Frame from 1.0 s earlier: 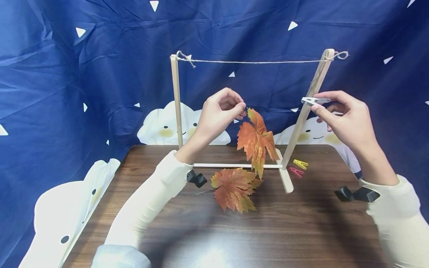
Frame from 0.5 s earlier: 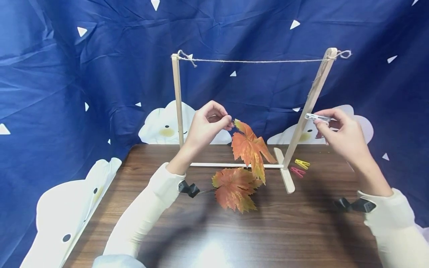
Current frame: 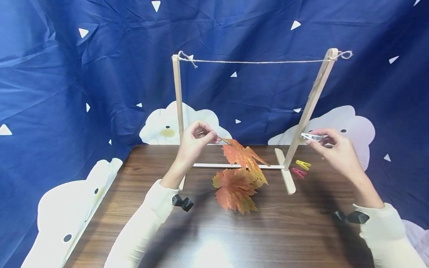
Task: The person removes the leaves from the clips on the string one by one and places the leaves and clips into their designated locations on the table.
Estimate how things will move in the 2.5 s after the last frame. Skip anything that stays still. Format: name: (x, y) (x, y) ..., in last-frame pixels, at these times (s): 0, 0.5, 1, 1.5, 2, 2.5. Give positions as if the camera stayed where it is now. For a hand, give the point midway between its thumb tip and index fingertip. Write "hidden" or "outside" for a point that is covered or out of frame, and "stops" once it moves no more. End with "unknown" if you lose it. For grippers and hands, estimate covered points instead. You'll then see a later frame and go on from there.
orange maple leaf: (245, 159) (235, 165) (235, 172) (235, 181) (235, 187) (236, 190)
white clothespin: (312, 138) (311, 152) (314, 159) (319, 166) (318, 170) (316, 176)
left hand: (218, 133) (209, 145) (209, 158) (212, 173) (212, 185) (212, 192)
right hand: (315, 138) (315, 152) (318, 160) (321, 166) (321, 171) (320, 176)

